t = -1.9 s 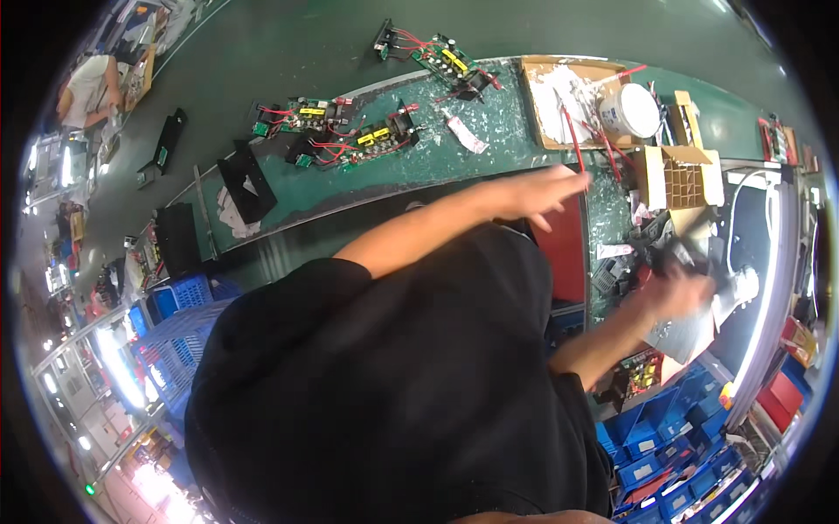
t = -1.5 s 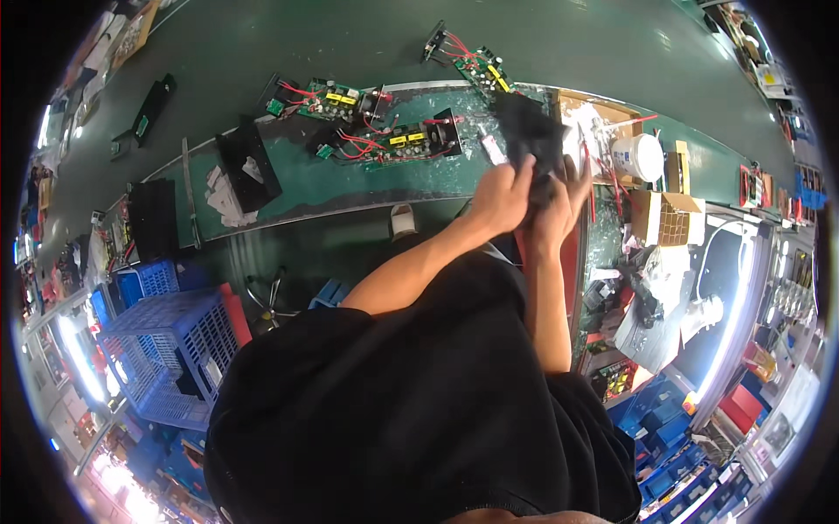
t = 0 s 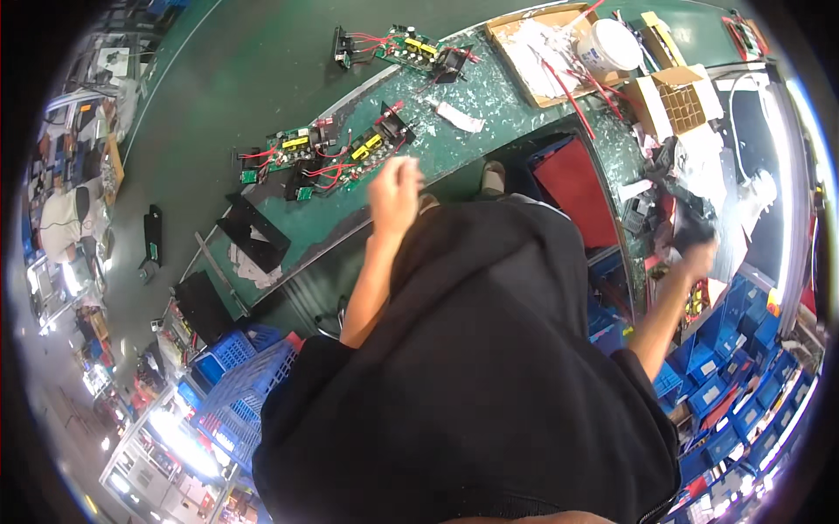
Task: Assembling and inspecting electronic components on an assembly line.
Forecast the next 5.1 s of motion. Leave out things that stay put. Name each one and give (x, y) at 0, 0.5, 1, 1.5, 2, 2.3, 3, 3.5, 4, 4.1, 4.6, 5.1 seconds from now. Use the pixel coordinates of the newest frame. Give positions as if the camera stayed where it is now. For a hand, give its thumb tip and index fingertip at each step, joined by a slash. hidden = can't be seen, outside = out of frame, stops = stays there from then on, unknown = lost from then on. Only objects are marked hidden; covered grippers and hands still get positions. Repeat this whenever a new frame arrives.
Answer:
white glue tube: (458, 117) (458, 117) (454, 120) (564, 124) (555, 96) (527, 76) (548, 123) (536, 162) (526, 144) (518, 142) (539, 156) (547, 143)
green circuit board with black end plates: (413, 51) (413, 51) (413, 51) (413, 51) (413, 51) (420, 54) (427, 69) (426, 73) stops
left hand: (412, 161)/(416, 161) (377, 163)/(378, 164) (340, 210)/(345, 212) (355, 151)/(359, 154) (374, 59)/(393, 27) (387, 77)/(394, 38) (388, 84)/(391, 60) (370, 73)/(360, 59) (345, 191)/(315, 159) (341, 189)/(312, 154) (330, 192)/(300, 177) (380, 203)/(378, 206)
right hand: (706, 231)/(707, 227) (602, 156)/(606, 147) (465, 133)/(474, 117) (568, 124)/(565, 117) (563, 97)/(563, 91) (532, 78)/(533, 73) (552, 132)/(550, 130) (542, 168)/(543, 165) (532, 150)/(534, 147) (525, 146)/(528, 144) (545, 164)/(546, 161) (556, 151)/(554, 139)

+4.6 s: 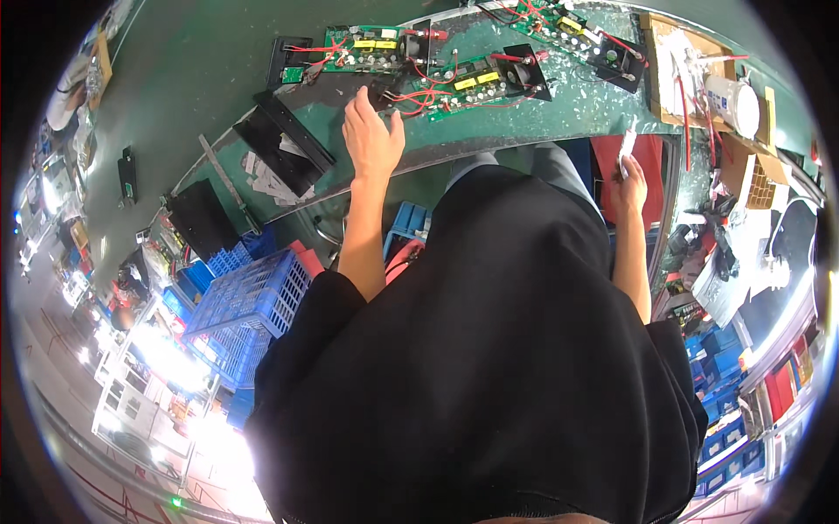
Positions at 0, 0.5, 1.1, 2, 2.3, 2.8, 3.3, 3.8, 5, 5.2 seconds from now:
white glue tube: (627, 148) (659, 162) (521, 173) (572, 162) (528, 123) (491, 110) (487, 112) (476, 114) (635, 150) (641, 124)
left hand: (398, 112)/(364, 87) (471, 149)/(463, 150) (527, 163)/(528, 161) (443, 157)/(438, 147) (426, 119)/(415, 109) (437, 123)/(426, 107) (439, 125)/(428, 108) (440, 125)/(430, 109) (429, 131)/(412, 108) (409, 107)/(395, 94)
right hand: (629, 157)/(628, 152) (660, 170)/(660, 155) (535, 192)/(533, 150) (589, 158)/(581, 140) (534, 117)/(545, 101) (495, 105)/(507, 94) (496, 106)/(506, 95) (490, 108)/(496, 95) (642, 160)/(643, 154) (638, 121)/(635, 121)

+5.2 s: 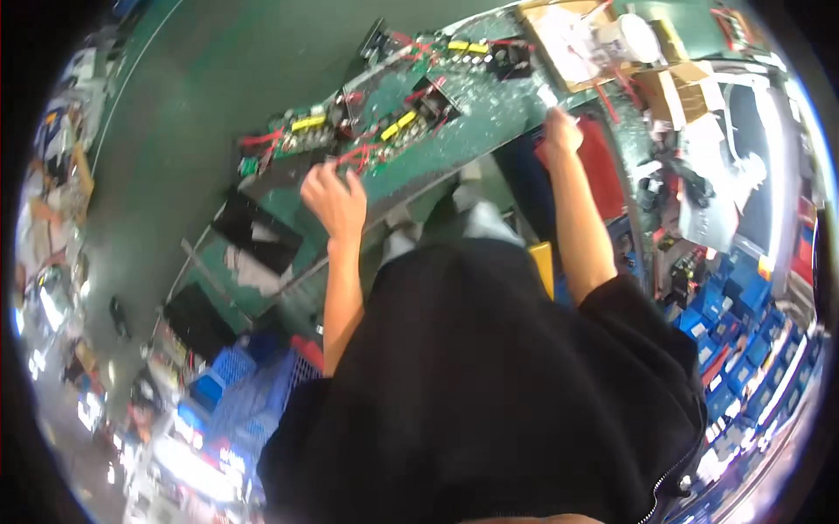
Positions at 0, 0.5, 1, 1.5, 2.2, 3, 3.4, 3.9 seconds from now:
white glue tube: (551, 102) (535, 85) stops
green circuit board with black end plates: (397, 130) (397, 130) (398, 130) (400, 126) (379, 129) (381, 123) (398, 139) (396, 138)
red-handled brush: (603, 97) (603, 97) (603, 97) (603, 97) (603, 97) (604, 64) (604, 47) (626, 88)
left hand: (349, 175)/(333, 167) (396, 155)/(371, 117) (406, 143)/(381, 115) (406, 141)/(381, 115) (426, 106)/(440, 88) (366, 73)/(351, 66) (376, 105)/(357, 92) (390, 104)/(358, 77)
right hand: (550, 103)/(549, 105) (419, 137)/(398, 99) (420, 131)/(394, 102) (416, 127)/(393, 102) (589, 87)/(589, 89) (600, 45)/(599, 47) (607, 46)/(606, 44) (643, 95)/(636, 97)

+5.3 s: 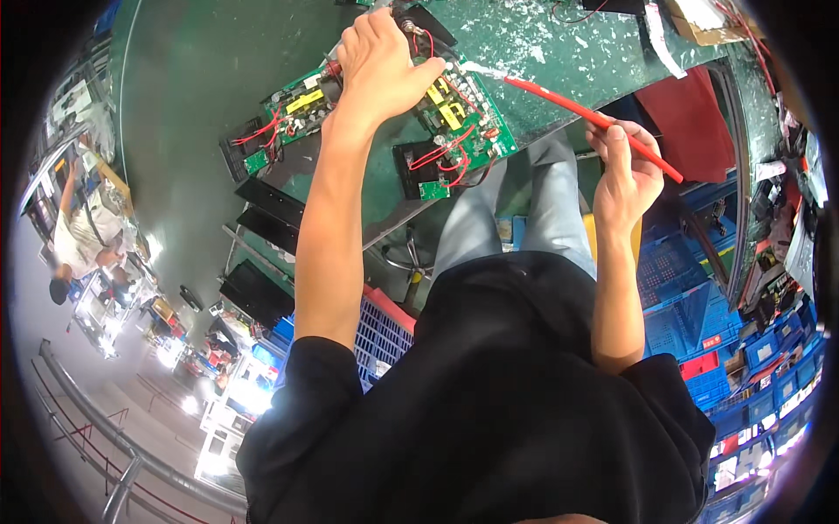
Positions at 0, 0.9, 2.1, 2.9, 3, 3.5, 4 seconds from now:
red-handled brush: (577, 110) (576, 114) (586, 122) (589, 130) (587, 130) (600, 140) (594, 158)
right hand: (621, 127)/(619, 121) (625, 130)/(622, 125) (632, 133)/(626, 130) (637, 141)/(632, 139) (633, 140)/(628, 139) (646, 155)/(643, 153) (635, 172)/(635, 167)

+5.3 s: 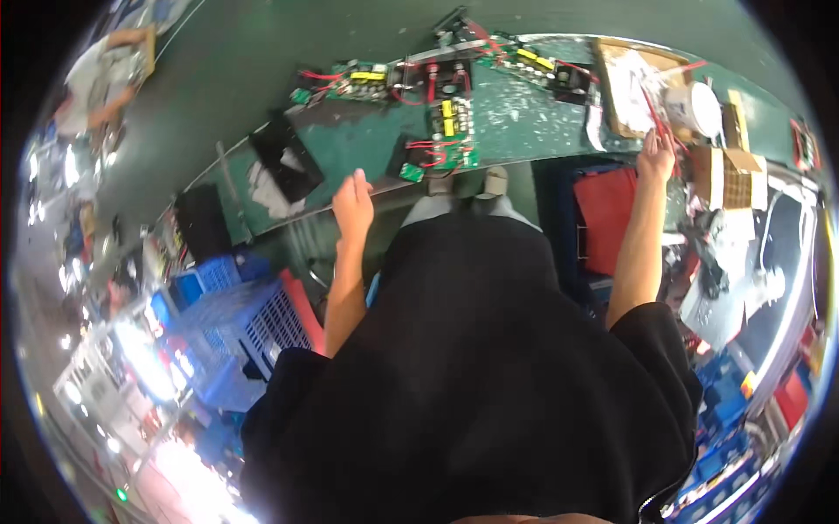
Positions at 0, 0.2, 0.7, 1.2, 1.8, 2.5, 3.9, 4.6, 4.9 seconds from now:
red-handled brush: (653, 115) (642, 133) stops
black ribbed aluminium housing: (286, 159) (286, 159) (286, 159) (286, 159) (292, 147) (271, 159) (228, 184) (270, 149) (270, 190)
grey insulating pad strip: (291, 160) (291, 160) (291, 160) (291, 160) (296, 164) (265, 196) (261, 214) stops
left hand: (364, 173)/(368, 184) (381, 206)/(388, 214) (314, 203)/(314, 216) (303, 173)/(298, 179) (307, 172)/(314, 181) (288, 190)/(300, 189) (248, 180)/(250, 174) (275, 208)/(240, 206) (327, 258)/(240, 227)
right hand: (665, 135)/(661, 128) (602, 118)/(599, 113) (464, 86)/(467, 82) (333, 185)/(336, 177) (323, 166)/(329, 163) (303, 194)/(298, 191) (269, 224)/(271, 169) (359, 170)/(352, 156) (374, 192)/(350, 182)

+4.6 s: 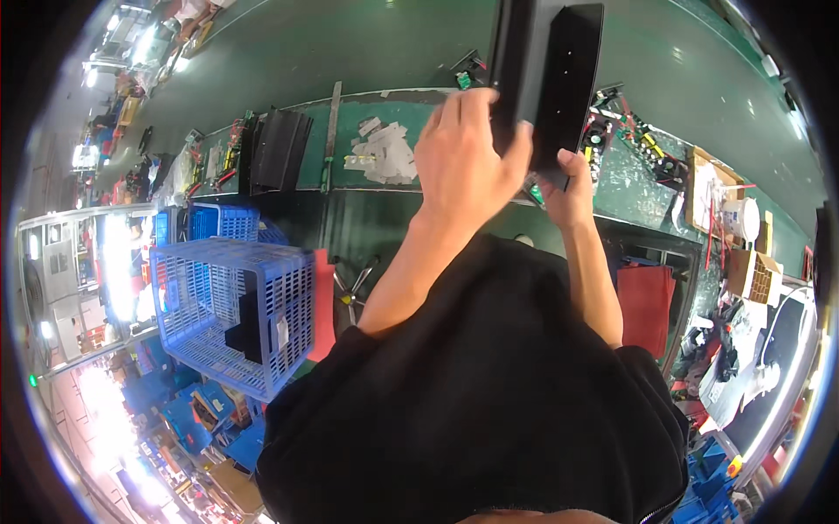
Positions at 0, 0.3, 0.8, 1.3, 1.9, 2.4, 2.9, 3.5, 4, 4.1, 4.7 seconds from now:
green circuit board with black end plates: (593, 155) (593, 155) (593, 155) (593, 155) (593, 155) (587, 166) (598, 194) (601, 218) (544, 204) (532, 204) (531, 205)
black ribbed aluminium housing: (545, 79) (568, 102) (557, 100) (501, 98) (452, 147) (464, 149) stops
left hand: (516, 125)/(485, 98) (583, 186)/(529, 104) (542, 198)/(499, 116) (490, 159)/(469, 125) (471, 172)/(464, 183) (533, 206)/(524, 217) (528, 177)/(513, 182) (553, 168)/(538, 166) (485, 147)/(493, 127) (480, 140)/(496, 130) (467, 140)/(476, 130)
right hand: (558, 152)/(546, 139) (571, 174)/(546, 156) (548, 146)/(550, 137) (567, 116)/(553, 110) (612, 140)/(622, 115) (597, 140)/(601, 119) (617, 183)/(628, 182) (629, 233)/(620, 228) (583, 236)/(573, 227) (579, 239)/(566, 229) (584, 266)/(573, 251)

